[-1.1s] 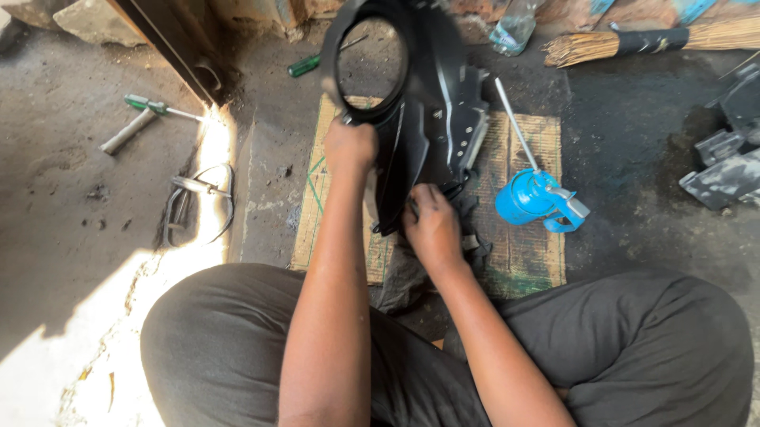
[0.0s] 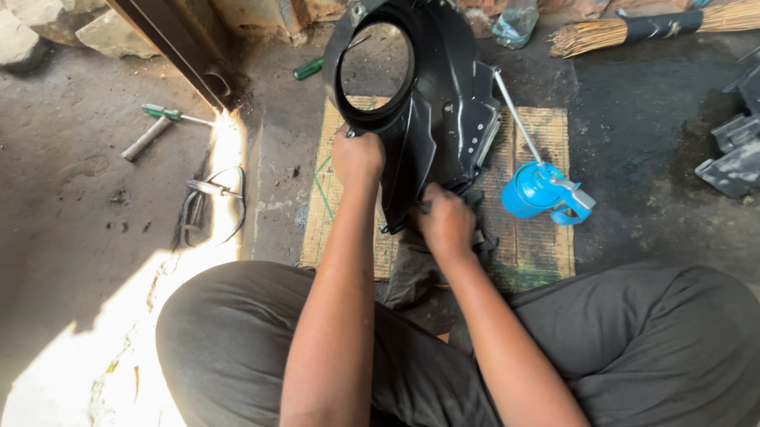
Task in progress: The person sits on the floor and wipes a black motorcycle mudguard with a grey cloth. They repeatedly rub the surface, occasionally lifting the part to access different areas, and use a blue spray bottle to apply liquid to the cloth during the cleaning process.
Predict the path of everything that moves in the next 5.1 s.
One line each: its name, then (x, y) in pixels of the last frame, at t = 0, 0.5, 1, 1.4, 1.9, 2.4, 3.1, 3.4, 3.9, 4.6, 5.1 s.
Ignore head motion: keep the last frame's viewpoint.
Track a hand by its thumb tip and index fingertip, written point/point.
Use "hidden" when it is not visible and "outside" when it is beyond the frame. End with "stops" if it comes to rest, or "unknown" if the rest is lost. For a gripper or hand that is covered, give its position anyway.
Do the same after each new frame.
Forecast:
black motorcycle cover with round opening: (420, 104) (416, 111) (389, 114) (389, 114) (396, 114) (393, 115) (399, 112) (398, 113) (401, 110) (405, 113) (413, 109)
grey cloth: (425, 259) (429, 262) (425, 251) (422, 256) (417, 259) (419, 259) (419, 256) (423, 249) (418, 255) (418, 274) (420, 276)
left hand: (364, 135)/(355, 126) (361, 137)/(355, 131) (340, 140)/(332, 143) (341, 139)/(332, 144) (347, 142)/(337, 145) (347, 142)/(340, 147) (348, 140)/(341, 143) (350, 140)/(339, 142) (353, 138)/(344, 134) (354, 138)/(345, 135) (359, 140)/(352, 139)
right hand: (412, 208)/(426, 197) (428, 212)/(426, 205) (438, 192)/(449, 193) (418, 210)/(421, 203) (410, 208)/(427, 187) (411, 215)/(413, 207) (422, 230)/(411, 220) (449, 210)/(447, 198) (418, 228)/(417, 222) (414, 225)/(411, 212) (422, 242)/(407, 221)

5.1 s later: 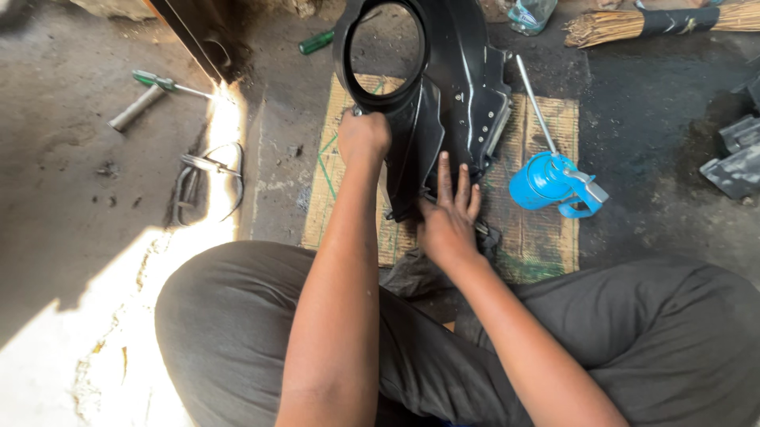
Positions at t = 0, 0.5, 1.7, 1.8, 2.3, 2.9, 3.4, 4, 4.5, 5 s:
black motorcycle cover with round opening: (427, 90) (420, 108) (447, 108) (449, 105) (447, 105) (453, 105) (440, 100) (430, 99) (461, 9) (492, 41)
grey cloth: (425, 261) (427, 259) (430, 268) (428, 268) (428, 260) (419, 268) (444, 248) (421, 260) (424, 279) (429, 284)
left hand: (371, 120)/(361, 118) (365, 127)/(361, 125) (384, 118)/(368, 119) (386, 116)/(369, 118) (386, 114)/(374, 116) (393, 113)/(387, 115) (378, 98)/(369, 99) (370, 98)/(359, 103) (376, 63)/(372, 40) (400, 80)/(386, 48)
right hand: (430, 226)/(415, 205) (432, 226)/(419, 212) (441, 235)/(434, 221) (436, 231)/(434, 218) (455, 235)/(427, 206) (438, 236)/(413, 203) (491, 237)/(480, 209) (421, 226)/(411, 187) (461, 276)/(451, 255) (470, 276)/(456, 254)

